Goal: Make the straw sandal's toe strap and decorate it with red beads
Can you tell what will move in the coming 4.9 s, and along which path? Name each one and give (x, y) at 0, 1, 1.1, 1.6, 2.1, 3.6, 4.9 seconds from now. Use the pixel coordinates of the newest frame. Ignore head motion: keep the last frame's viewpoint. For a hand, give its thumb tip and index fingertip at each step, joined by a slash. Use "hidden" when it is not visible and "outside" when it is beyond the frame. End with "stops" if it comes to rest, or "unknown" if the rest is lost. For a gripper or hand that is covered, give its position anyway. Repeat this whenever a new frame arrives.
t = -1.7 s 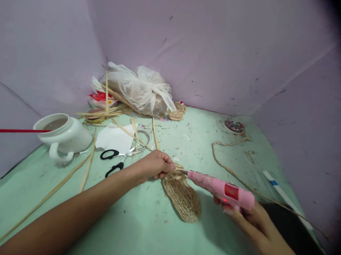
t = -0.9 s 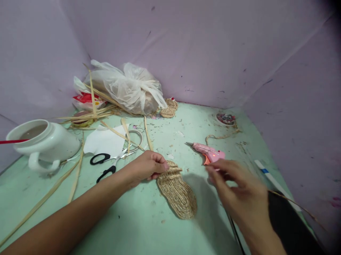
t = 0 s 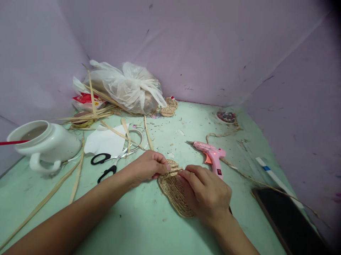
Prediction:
pink hot glue gun: (212, 153) (212, 153) (212, 153) (212, 152) (212, 152) (212, 152) (220, 175)
woven straw sandal: (175, 190) (178, 189) (179, 190) (177, 189) (177, 188) (185, 189) (181, 189)
left hand: (173, 169)/(167, 172) (173, 166)/(168, 172) (173, 166)/(168, 171) (175, 167)/(168, 171) (175, 167)/(167, 171) (171, 172)/(175, 172) (166, 174)/(170, 174)
right hand: (184, 173)/(180, 173) (209, 160)/(221, 168) (208, 162)/(219, 168) (185, 176)/(184, 169) (182, 173)/(178, 169) (222, 158)/(223, 162) (218, 191)/(209, 181)

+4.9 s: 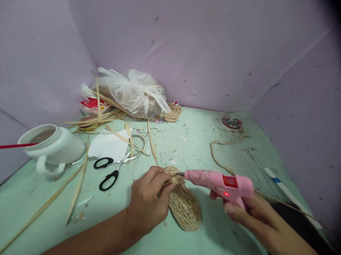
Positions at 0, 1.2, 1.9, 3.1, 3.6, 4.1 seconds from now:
pink hot glue gun: (225, 186) (219, 188) (221, 188) (225, 153) (226, 159) (226, 159)
right hand: (223, 204)/(213, 192) (216, 205)/(206, 186) (219, 205)/(208, 185) (222, 157)/(222, 165) (186, 171)/(175, 165) (180, 171)/(172, 166)

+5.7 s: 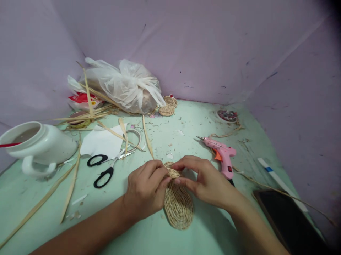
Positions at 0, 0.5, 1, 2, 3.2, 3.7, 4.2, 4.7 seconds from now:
left hand: (166, 177)/(169, 175) (161, 180)/(164, 179) (163, 178)/(165, 181) (151, 177)/(152, 179) (142, 176)/(147, 176) (151, 170)/(150, 166) (152, 168)/(150, 165) (153, 182)/(150, 189)
right hand: (176, 179)/(171, 172) (176, 178)/(171, 172) (175, 177)/(171, 171) (175, 177)/(170, 172) (218, 153)/(211, 150) (203, 161)/(198, 159) (204, 155)/(198, 153) (196, 190)/(201, 191)

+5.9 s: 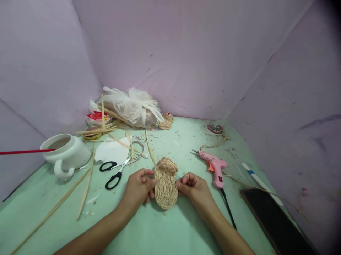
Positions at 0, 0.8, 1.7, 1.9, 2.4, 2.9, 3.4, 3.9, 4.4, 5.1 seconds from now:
pink hot glue gun: (214, 164) (214, 164) (214, 164) (214, 164) (214, 164) (213, 163) (215, 154) stops
left hand: (159, 179)/(154, 176) (156, 178)/(159, 172) (157, 175)/(157, 175) (159, 180)/(159, 185) (152, 170)/(154, 175) (152, 172)/(151, 177) (148, 173)/(146, 181) (154, 178)/(154, 175) (157, 183)/(154, 172) (159, 179)/(154, 178)
right hand: (175, 182)/(185, 185) (175, 185)/(173, 177) (176, 180)/(178, 183) (178, 179)/(179, 182) (202, 168)/(202, 168) (214, 173)/(217, 183) (200, 156)/(203, 157) (170, 185)/(172, 175) (165, 181)/(171, 174) (165, 183)/(171, 176)

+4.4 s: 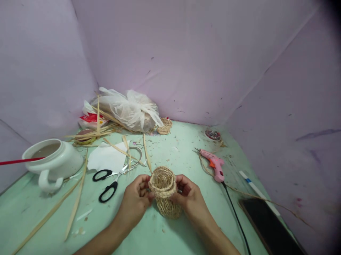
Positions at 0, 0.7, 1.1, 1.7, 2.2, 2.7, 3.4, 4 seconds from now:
woven straw sandal: (166, 193) (166, 198) (158, 197) (165, 202) (164, 204) (163, 205) (164, 203) (167, 202)
left hand: (157, 196)/(153, 183) (160, 192)/(153, 190) (155, 186)/(152, 189) (158, 189)/(153, 183) (150, 184)/(151, 182) (149, 188)/(156, 182) (150, 186)/(157, 182) (151, 182)/(156, 184)
right hand: (166, 195)/(172, 186) (166, 198)/(172, 188) (171, 185)/(169, 184) (188, 171)/(187, 166) (171, 188)/(169, 181) (171, 186)/(165, 182) (170, 187)/(165, 181) (182, 179)/(179, 177)

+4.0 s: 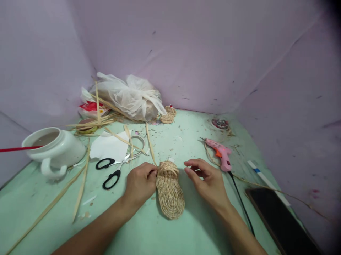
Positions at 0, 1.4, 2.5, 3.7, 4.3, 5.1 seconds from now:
left hand: (153, 171)/(159, 172) (156, 171)/(156, 172) (154, 167)/(151, 160) (152, 164)/(153, 163) (153, 174)/(165, 167) (164, 168)/(162, 174)
right hand: (187, 168)/(183, 166) (187, 173)/(185, 159) (210, 156)/(212, 175) (207, 155)/(202, 151) (178, 168)/(176, 169) (180, 169)/(179, 165)

